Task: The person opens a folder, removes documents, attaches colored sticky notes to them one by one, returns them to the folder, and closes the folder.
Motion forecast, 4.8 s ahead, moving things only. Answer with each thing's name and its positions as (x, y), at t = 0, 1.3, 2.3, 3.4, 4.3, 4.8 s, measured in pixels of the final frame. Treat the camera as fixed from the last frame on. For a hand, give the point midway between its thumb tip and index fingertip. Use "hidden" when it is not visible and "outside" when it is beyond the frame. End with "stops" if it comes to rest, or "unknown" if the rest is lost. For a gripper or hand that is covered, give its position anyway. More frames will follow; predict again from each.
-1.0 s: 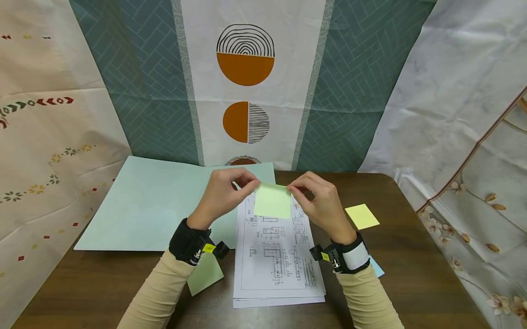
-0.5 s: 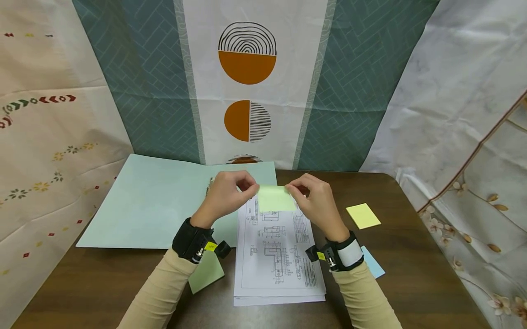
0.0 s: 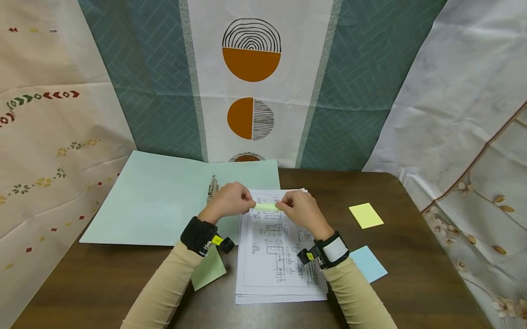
green sticky note: (267, 207) (265, 226) (263, 239) stops
left hand: (249, 208) (248, 227) (250, 225) (251, 237) stops
right hand: (275, 208) (275, 226) (262, 239) (265, 239) (275, 246) (271, 249)

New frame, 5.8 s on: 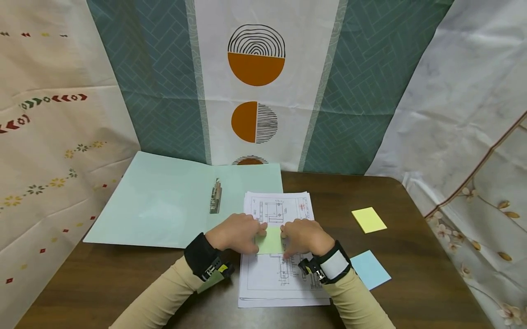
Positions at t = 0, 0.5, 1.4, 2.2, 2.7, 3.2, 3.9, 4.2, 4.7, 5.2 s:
left hand: (259, 242) (252, 246) (260, 239) (252, 206) (245, 202) (245, 205) stops
right hand: (281, 250) (281, 252) (280, 251) (280, 247) (278, 244) (292, 220) (329, 208) (351, 197) (359, 210) (356, 240)

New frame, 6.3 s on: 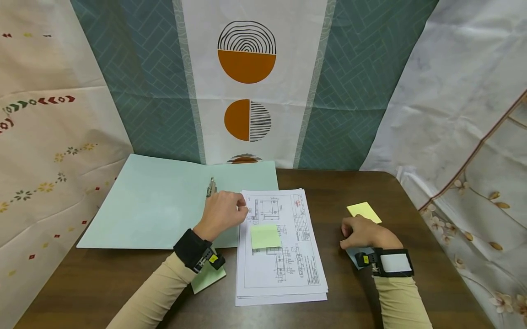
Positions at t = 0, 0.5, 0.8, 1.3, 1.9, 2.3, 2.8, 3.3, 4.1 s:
blue sticky note pad: (356, 256) (356, 246) (353, 248) (350, 252) (344, 241) (332, 211) (331, 195) (330, 182) (321, 178)
left hand: (241, 207) (241, 208) (241, 207) (241, 207) (240, 206) (240, 207) (238, 205) (238, 202) (239, 197)
right hand: (344, 242) (338, 236) (337, 238) (336, 240) (338, 230) (337, 207) (342, 191) (348, 179) (344, 174)

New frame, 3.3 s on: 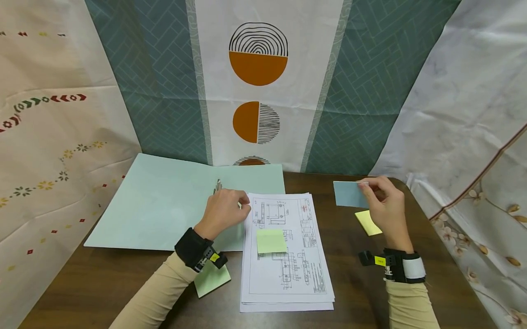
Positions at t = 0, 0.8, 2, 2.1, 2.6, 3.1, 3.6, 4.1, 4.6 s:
blue sticky note pad: (350, 194) (343, 190) (297, 194) (295, 196) (290, 197) (283, 212) (283, 216) (296, 190) (288, 192)
left hand: (245, 204) (246, 200) (280, 191) (281, 193) (277, 194) (275, 205) (277, 207) (271, 190) (277, 197)
right hand: (358, 185) (354, 180) (305, 184) (301, 185) (300, 184) (288, 199) (288, 206) (308, 185) (302, 186)

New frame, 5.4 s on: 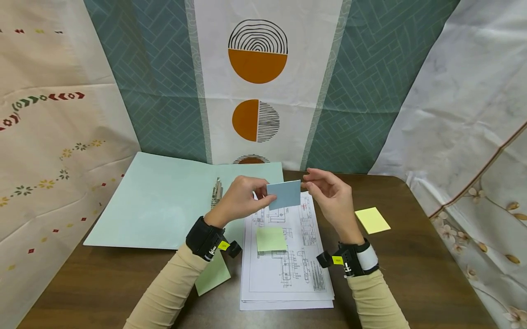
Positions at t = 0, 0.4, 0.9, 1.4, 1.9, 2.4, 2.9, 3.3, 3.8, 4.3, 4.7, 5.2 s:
blue sticky note pad: (284, 195) (284, 195) (284, 195) (283, 196) (296, 187) (285, 194) (268, 174) (262, 169) (276, 179) (284, 191) (284, 191) (278, 188)
left hand: (267, 201) (267, 201) (267, 200) (273, 200) (274, 194) (274, 202) (260, 186) (255, 181) (267, 193) (278, 213) (279, 214) (268, 202)
right hand: (305, 180) (293, 194) (292, 194) (291, 194) (305, 189) (294, 194) (312, 173) (309, 174) (294, 182) (277, 195) (277, 195) (305, 182)

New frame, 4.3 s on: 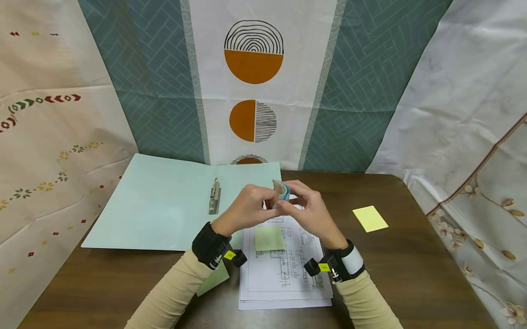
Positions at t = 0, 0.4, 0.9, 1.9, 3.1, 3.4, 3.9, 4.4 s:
blue sticky note pad: (281, 190) (281, 190) (275, 188) (257, 173) (282, 186) (279, 185) (276, 184) (263, 171)
single blue sticky note: hidden hidden (293, 196) hidden (301, 192) (302, 191) (304, 190) (308, 185)
left hand: (275, 213) (276, 213) (265, 202) (249, 181) (272, 200) (269, 198) (264, 195) (251, 184)
right hand: (274, 194) (275, 194) (302, 181) (292, 183) (293, 188) (296, 187) (298, 186) (308, 183)

